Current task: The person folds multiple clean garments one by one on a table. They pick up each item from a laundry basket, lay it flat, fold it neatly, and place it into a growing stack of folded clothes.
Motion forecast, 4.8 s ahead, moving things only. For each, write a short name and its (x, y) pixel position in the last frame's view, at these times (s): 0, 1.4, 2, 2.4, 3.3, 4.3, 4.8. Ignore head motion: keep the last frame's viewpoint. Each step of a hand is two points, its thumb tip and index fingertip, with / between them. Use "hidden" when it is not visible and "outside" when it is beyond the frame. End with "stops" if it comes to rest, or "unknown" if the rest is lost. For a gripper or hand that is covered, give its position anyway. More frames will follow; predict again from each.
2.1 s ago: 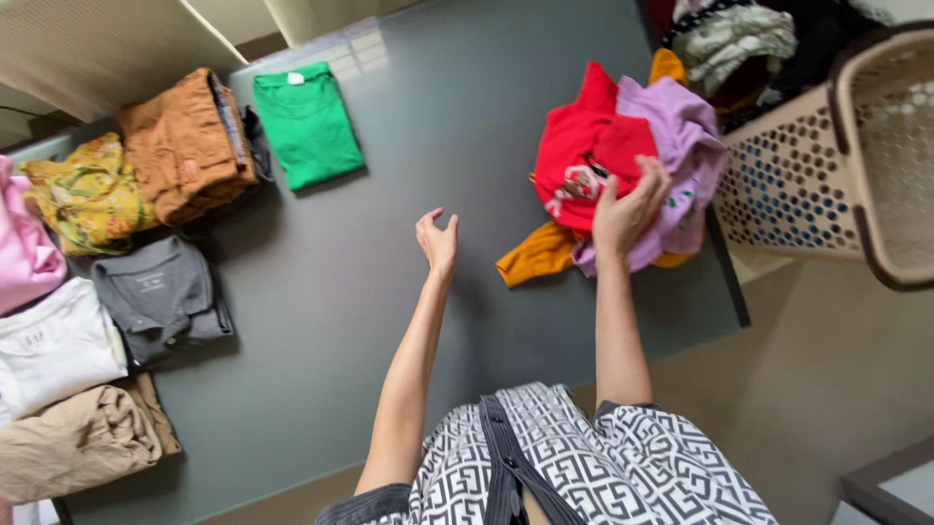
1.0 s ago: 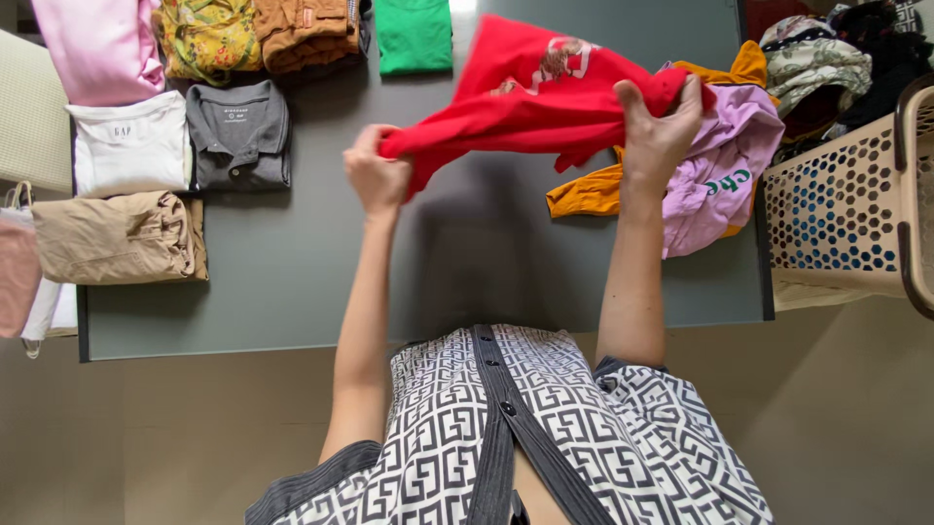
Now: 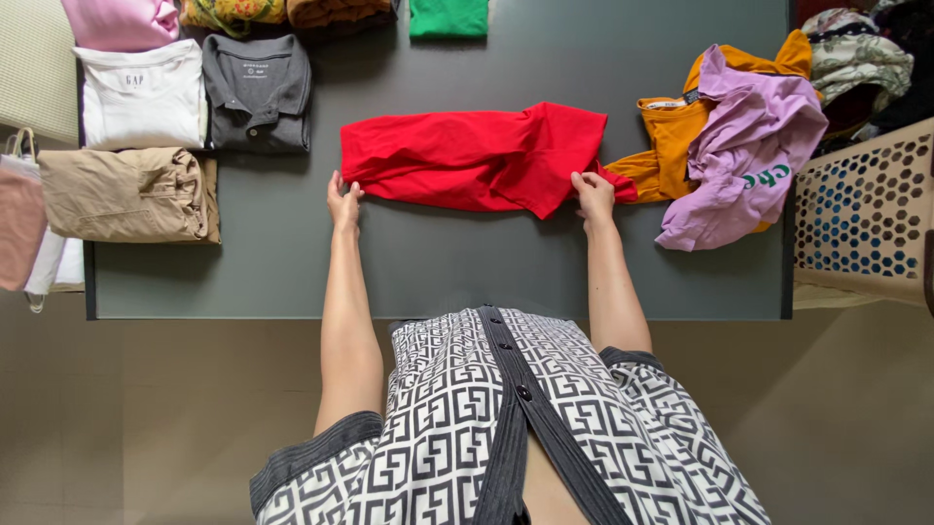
red Betty Boop T-shirt: (474, 160) (509, 31) (479, 153) (478, 177) (473, 170) (463, 153) (463, 175)
left hand: (357, 179)/(336, 166) (254, 38)/(247, 47) (362, 246)/(355, 253) (352, 250)/(339, 255) (356, 145)/(352, 151) (347, 202)/(334, 202) (333, 217)/(324, 221)
right hand: (572, 174)/(574, 179) (858, 50)/(849, 55) (594, 243)/(608, 247) (601, 260)/(620, 262) (598, 88)/(600, 100) (589, 188)/(596, 187) (594, 223)/(602, 226)

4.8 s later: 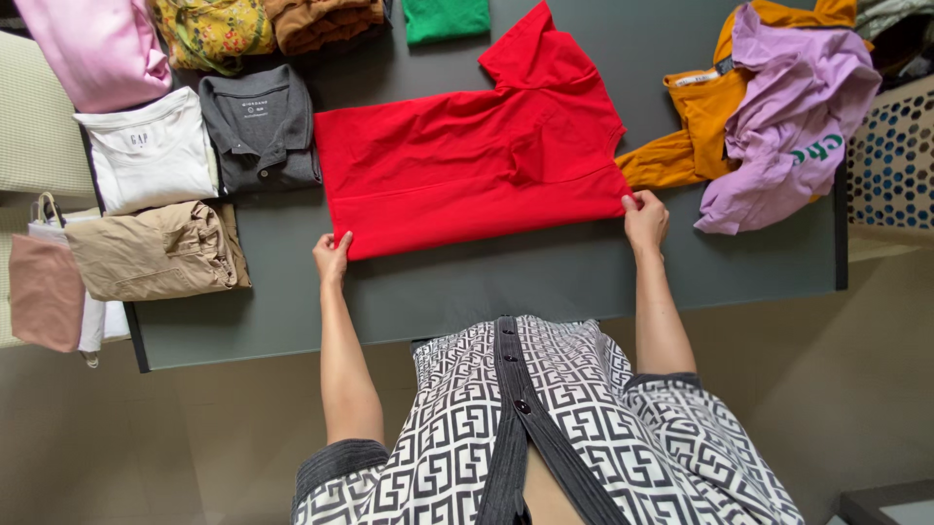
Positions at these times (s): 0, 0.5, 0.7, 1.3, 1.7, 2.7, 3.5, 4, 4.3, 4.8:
red Betty Boop T-shirt: (479, 163) (476, 180) (471, 185) (473, 191) (468, 189) (465, 188) (471, 195) (472, 196) (480, 200) (475, 203)
left hand: (352, 226)/(344, 231) (346, 231)/(330, 236) (390, 200)/(379, 208) (504, 203)/(518, 228) (521, 216)/(513, 227) (350, 150)/(350, 128) (332, 215)/(340, 206) (334, 223)/(338, 206) (462, 194)/(463, 185) (501, 187)/(496, 179)
right hand: (625, 197)/(633, 198) (624, 214)/(632, 215) (614, 182)/(617, 175) (567, 172)/(560, 167) (601, 235)/(593, 230) (562, 98)/(575, 90) (602, 181)/(608, 179) (600, 211)/(603, 205) (585, 191)/(594, 185) (584, 184)/(593, 193)

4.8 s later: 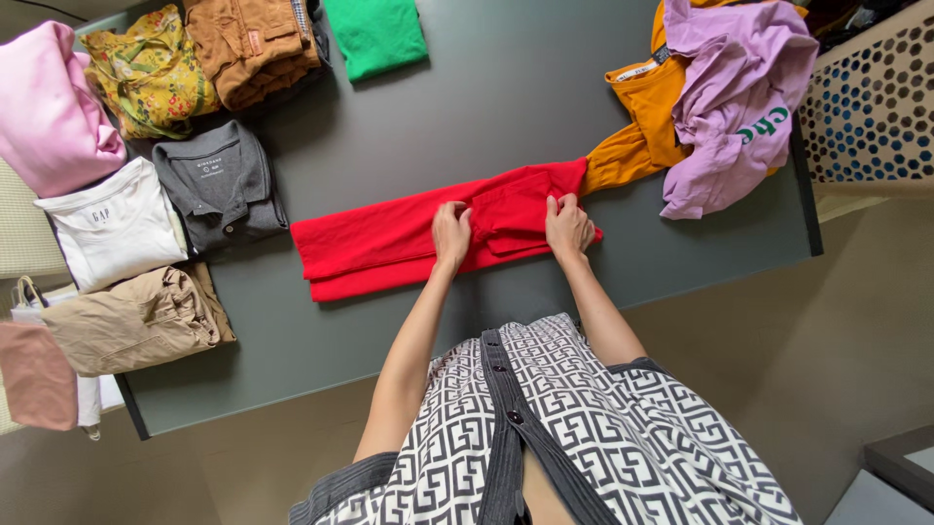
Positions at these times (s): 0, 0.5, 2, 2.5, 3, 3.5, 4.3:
red Betty Boop T-shirt: (445, 230) (446, 229) (476, 210) (487, 209) (493, 207) (492, 193) (495, 185)
left hand: (468, 210)/(462, 203) (366, 240)/(333, 227) (407, 296)/(378, 283) (411, 276)/(391, 270) (458, 269)/(425, 255) (471, 258)/(448, 236) (479, 192)/(450, 164)
right hand: (549, 196)/(561, 203) (549, 167)/(556, 172) (426, 244)/(427, 230) (444, 247)/(454, 226) (437, 216)/(437, 206) (531, 166)/(534, 177) (497, 179)/(508, 140)

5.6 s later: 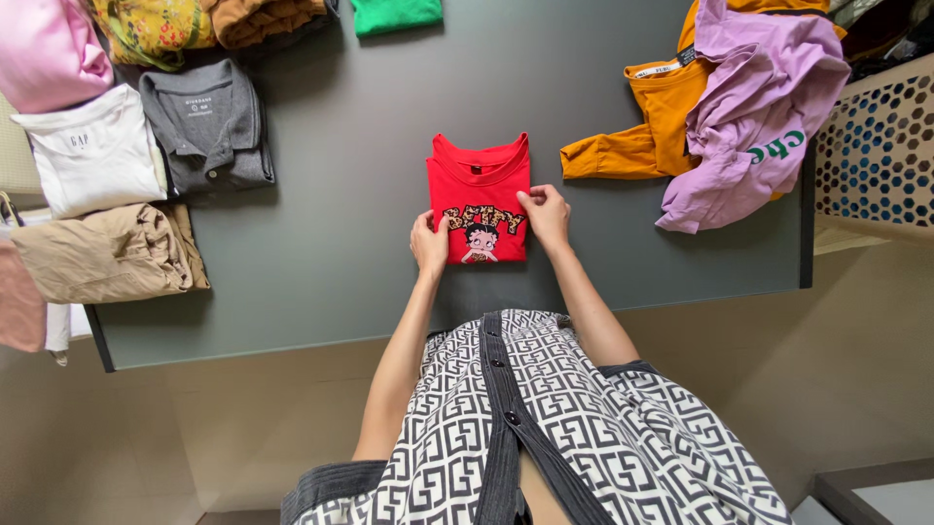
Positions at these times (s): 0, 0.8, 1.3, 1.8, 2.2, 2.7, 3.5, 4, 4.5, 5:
red Betty Boop T-shirt: (479, 201) (476, 188) (448, 136) outside outside stops
lilac Dimanche T-shirt: (752, 114) (752, 114) (752, 114) (752, 114) (752, 114) (679, 69) (577, 57) (364, 67) (449, 86) (450, 90)
left hand: (444, 217)/(431, 211) (442, 213)/(427, 216) (428, 154)/(416, 137) outside outside (528, 92)/(528, 80) (402, 72)/(411, 48) (6, 12)/outside outside (393, 200)/(399, 209)
right hand: (521, 193)/(534, 192) (519, 195)/(534, 192) (485, 126)/(481, 115) outside outside (652, 99)/(711, 74) (784, 34)/(790, 8) (584, 128)/(577, 114) (525, 204)/(524, 198) (453, 179)/(478, 168)

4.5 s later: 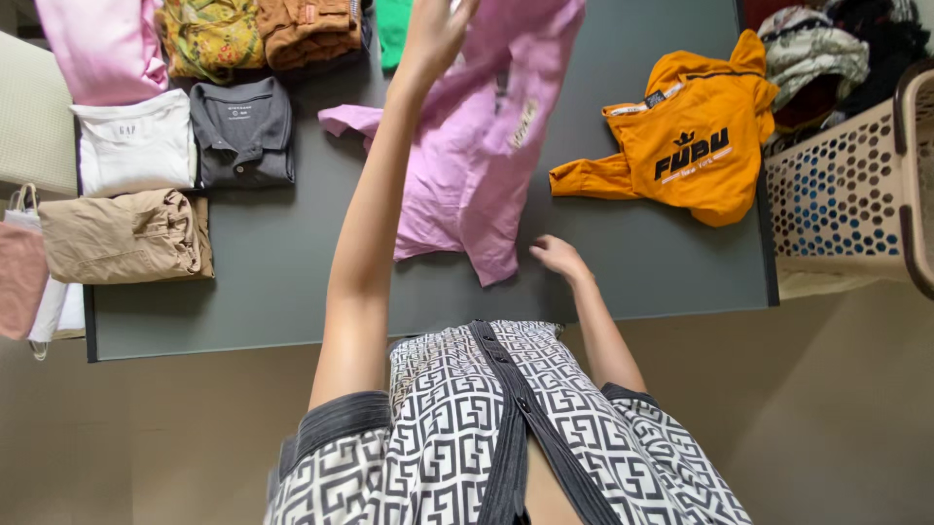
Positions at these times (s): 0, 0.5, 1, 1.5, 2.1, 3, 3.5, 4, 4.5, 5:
lilac Dimanche T-shirt: (467, 146) (463, 158) (465, 163) (459, 181) (476, 182) (459, 231) (463, 233) (449, 42) (470, 162) (464, 192)
left hand: (453, 30)/(448, 0) (408, 242)/(413, 251) (358, 235)/(365, 222) (351, 237)/(346, 236) (362, 232)/(363, 236) (326, 247)/(312, 243) (329, 193)/(318, 202) (219, 65)/(213, 110) (344, 226)/(334, 233) (335, 252)/(327, 259)
right hand: (530, 247)/(528, 243) (465, 223)/(488, 217) (598, 204)/(593, 197) (566, 219)/(574, 217) (617, 219)/(622, 225) (603, 213)/(610, 208) (586, 155)/(589, 160) outside (602, 188)/(611, 181) (611, 223)/(616, 223)

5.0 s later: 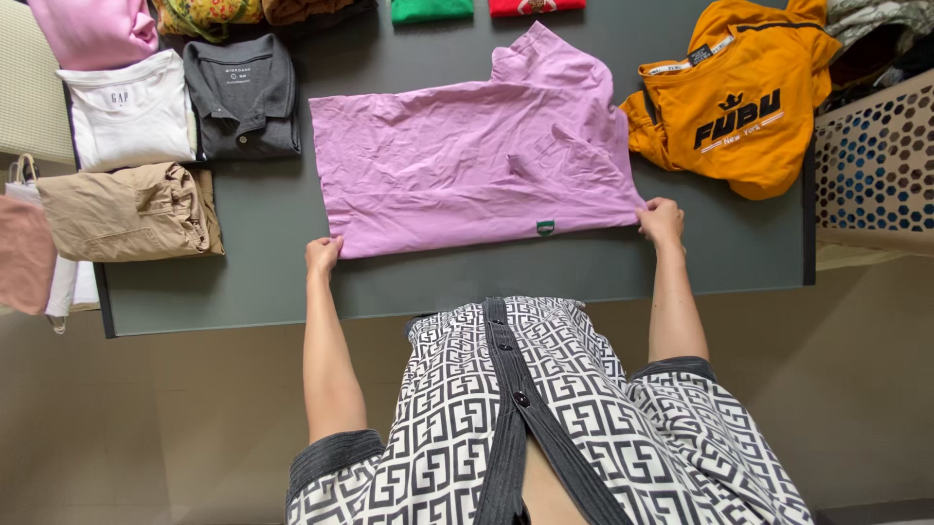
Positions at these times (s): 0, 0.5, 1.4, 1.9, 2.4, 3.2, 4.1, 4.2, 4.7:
lilac Dimanche T-shirt: (479, 163) (483, 176) (470, 189) (468, 182) (465, 188) (465, 172) (483, 201) (480, 206) (489, 210)
left hand: (343, 231)/(336, 237) (343, 214)/(338, 216) (508, 232)/(508, 227) (503, 192)/(513, 219) (511, 219)/(513, 228) (391, 172)/(372, 130) (314, 218)/(325, 210) (327, 237)/(339, 227) (332, 242)/(338, 227)
right hand: (638, 207)/(643, 207) (641, 210)/(647, 217) (571, 172)/(583, 152) (598, 231)/(588, 225) (588, 212)/(596, 216) (609, 115)/(617, 115) (622, 167)/(627, 165) (614, 202)/(622, 195) (634, 189)/(641, 184)

